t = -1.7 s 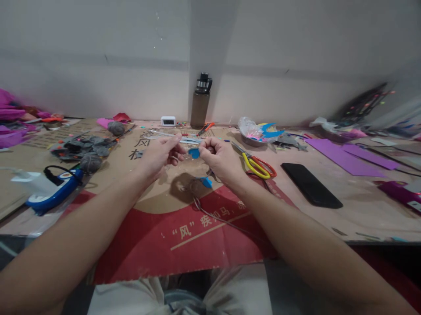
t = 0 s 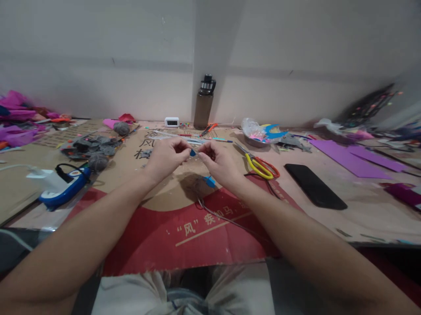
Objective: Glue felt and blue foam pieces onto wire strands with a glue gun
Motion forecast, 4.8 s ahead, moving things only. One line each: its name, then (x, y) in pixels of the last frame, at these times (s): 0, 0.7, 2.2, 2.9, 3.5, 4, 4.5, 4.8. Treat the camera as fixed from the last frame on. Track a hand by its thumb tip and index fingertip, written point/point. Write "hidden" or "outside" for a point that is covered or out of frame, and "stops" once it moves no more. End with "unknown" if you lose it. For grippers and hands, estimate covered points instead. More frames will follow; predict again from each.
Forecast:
blue foam piece on gray wire strand: (193, 153) (146, 117) (124, 106) (103, 121) (128, 123) (167, 127) (179, 138) (177, 137)
blue hot glue gun: hidden (218, 159) (218, 159) (218, 159) (218, 159) (214, 158) (216, 148) (218, 131)
left hand: (190, 152)/(192, 153) (143, 116)/(141, 117) (124, 109)/(122, 109) (110, 121)/(110, 120) (125, 121)/(124, 123) (164, 125)/(164, 126) (178, 136)/(176, 138) (175, 133)/(173, 137)
right hand: (199, 153)/(200, 154) (190, 164)/(186, 164) (179, 210)/(180, 193) (263, 194)/(247, 203) unknown

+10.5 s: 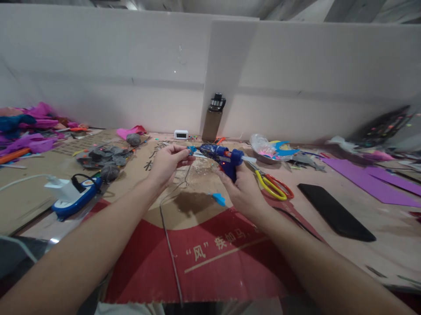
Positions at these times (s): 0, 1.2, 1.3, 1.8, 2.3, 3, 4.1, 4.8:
blue foam piece on gray wire strand: (193, 150) (192, 150) (193, 150) (200, 157) (201, 157) (204, 158) stops
blue hot glue gun: (226, 157) (229, 155) (227, 160) (236, 170) (248, 185) stops
left hand: (192, 149)/(188, 151) (193, 150)/(187, 151) (194, 150)/(188, 151) (194, 157)/(193, 160) (202, 158)/(199, 156) stops
right hand: (219, 170)/(219, 156) (222, 166)/(224, 165) (221, 168)/(225, 167) (209, 160)/(214, 155) (203, 160)/(205, 161) (209, 162)/(208, 164) (208, 158)/(207, 160) (210, 157)/(210, 164)

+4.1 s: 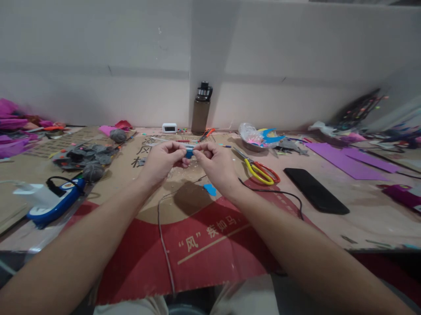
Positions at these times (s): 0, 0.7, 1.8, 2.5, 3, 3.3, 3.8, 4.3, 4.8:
blue foam piece on gray wire strand: (189, 153) (191, 153) (193, 157) (194, 158) (198, 152) (198, 153) (195, 160) (188, 153) (191, 157)
left hand: (190, 150)/(186, 151) (192, 151)/(188, 151) (194, 152)/(192, 154) (196, 154)/(190, 146) (180, 139)/(180, 150) (183, 140)/(184, 154) (194, 157)/(197, 156) (186, 152)/(188, 155) (191, 156)/(192, 156)
right hand: (195, 150)/(194, 152) (197, 149)/(198, 157) (197, 153)/(199, 159) (198, 152)/(200, 158) (203, 147)/(206, 153) (204, 148)/(206, 154) (198, 155)/(201, 159) (195, 153)/(196, 149) (202, 148)/(202, 157)

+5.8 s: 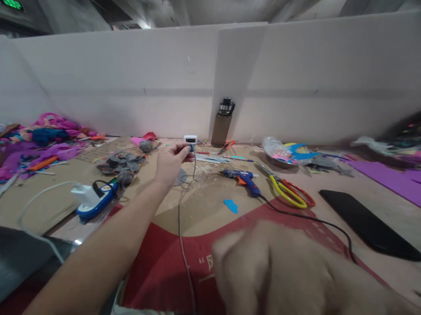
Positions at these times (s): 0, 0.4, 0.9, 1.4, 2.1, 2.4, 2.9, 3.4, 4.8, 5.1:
blue foam piece on gray wire strand: (192, 148) (192, 148) (194, 148) (196, 150) (199, 153) (198, 152) (197, 151) (197, 150) (203, 158) (208, 164)
blue hot glue gun: (243, 179) (243, 179) (240, 168) (232, 154) (228, 156) (229, 157) (230, 156) (231, 156) (242, 171) (250, 176)
left hand: (192, 147)/(192, 146) (193, 148)/(191, 147) (195, 149)/(193, 147) (197, 152)/(195, 151) (201, 154)/(200, 152) (199, 153)/(199, 152) (199, 153)/(198, 152) (198, 152)/(197, 150) (201, 159)/(203, 158) (204, 163)/(208, 163)

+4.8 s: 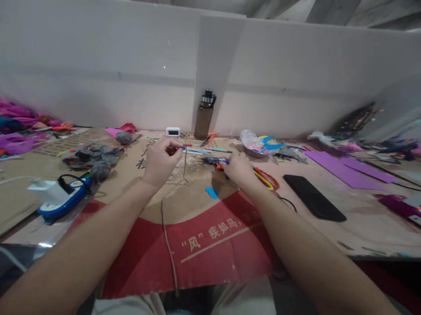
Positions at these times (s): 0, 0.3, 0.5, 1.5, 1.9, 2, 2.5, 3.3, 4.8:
blue foam piece on gray wire strand: (184, 149) (188, 154) (191, 154) (196, 155) (195, 156) (195, 156) (194, 157) (196, 158) (189, 153)
left hand: (182, 150)/(184, 149) (185, 154)/(189, 154) (188, 154)/(189, 153) (199, 152)/(196, 154) (196, 153)/(194, 156) (196, 153)/(193, 157) (195, 153)/(193, 156) (199, 154)/(196, 157) (188, 149)/(187, 152)
right hand: (220, 161)/(226, 159) (191, 156)/(200, 150) (191, 156)/(197, 154) (201, 149)/(202, 157) (198, 150)/(201, 159) (198, 151)/(201, 160) (197, 153)/(202, 160) (200, 152)/(200, 158) (198, 162)/(196, 165)

